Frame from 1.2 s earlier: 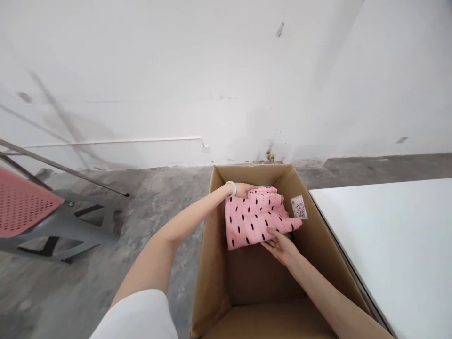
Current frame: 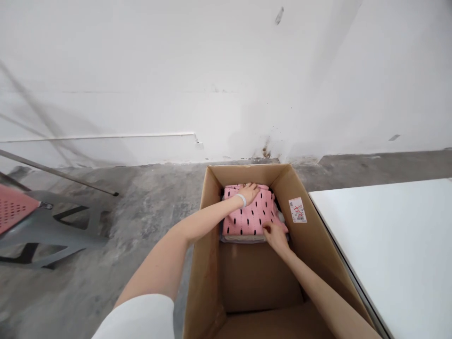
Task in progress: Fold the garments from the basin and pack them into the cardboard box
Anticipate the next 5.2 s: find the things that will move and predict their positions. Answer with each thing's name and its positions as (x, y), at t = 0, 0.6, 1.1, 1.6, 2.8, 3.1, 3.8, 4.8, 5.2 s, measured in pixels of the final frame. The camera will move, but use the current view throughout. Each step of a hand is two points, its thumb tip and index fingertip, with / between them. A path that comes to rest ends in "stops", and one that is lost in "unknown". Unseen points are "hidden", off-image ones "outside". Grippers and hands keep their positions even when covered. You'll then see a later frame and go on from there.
left hand: (254, 196)/(260, 190) (259, 206)/(260, 196) (250, 199)/(247, 189) (244, 202)/(239, 191) outside unknown
right hand: (262, 233)/(260, 228) (262, 232)/(264, 219) stops

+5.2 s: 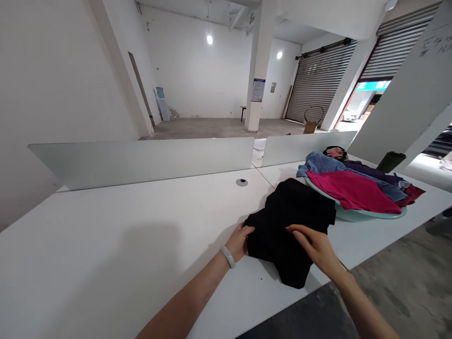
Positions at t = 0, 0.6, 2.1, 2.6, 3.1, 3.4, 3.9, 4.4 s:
black jacket with white stripes: (291, 229) (295, 231) (329, 183) (276, 227) (295, 225) (328, 201) (329, 161) (269, 302)
left hand: (256, 225)/(252, 220) (250, 241)/(270, 236) (272, 185)/(274, 182) (290, 169)/(293, 172) (256, 202)/(254, 194) (223, 211)/(233, 208) (113, 16)/(129, 35) (228, 166)/(229, 147)
right hand: (294, 233)/(287, 229) (302, 229)/(297, 229) unknown

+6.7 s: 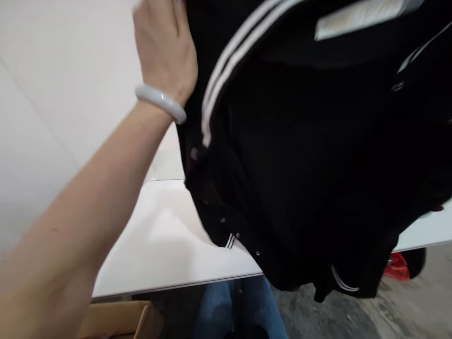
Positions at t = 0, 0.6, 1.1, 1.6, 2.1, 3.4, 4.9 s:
black jacket with white stripes: (304, 151) hidden hidden (379, 259) hidden (314, 233) hidden

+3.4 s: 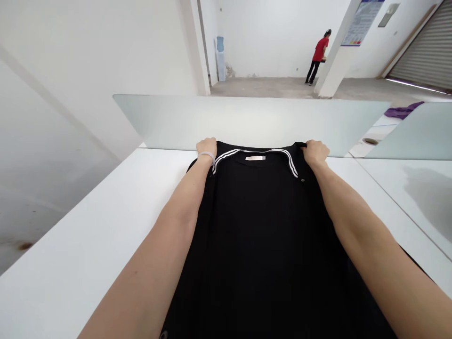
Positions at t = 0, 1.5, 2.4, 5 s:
black jacket with white stripes: (261, 250) (267, 332) outside (270, 267)
left hand: (216, 143)/(214, 146) outside unknown

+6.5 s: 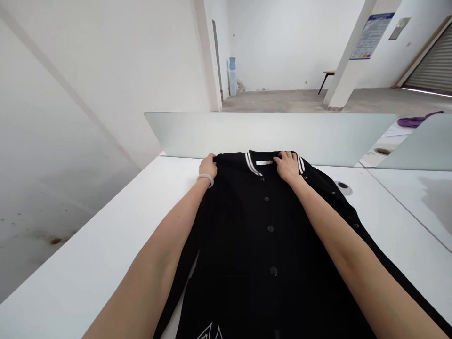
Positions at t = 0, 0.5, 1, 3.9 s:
black jacket with white stripes: (268, 250) (269, 249) (275, 273) (271, 300)
left hand: (214, 164)/(217, 159) (239, 166)/(236, 161) (261, 176)/(264, 173) (267, 224)/(264, 208)
right hand: (279, 162)/(273, 160) (282, 164)/(276, 163) outside unknown

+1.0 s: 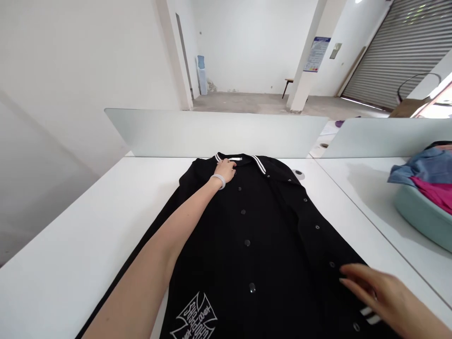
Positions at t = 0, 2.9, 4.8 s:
black jacket with white stripes: (251, 250) (248, 269) (246, 251)
left hand: (234, 170)/(237, 167) (241, 208)/(238, 196) unknown

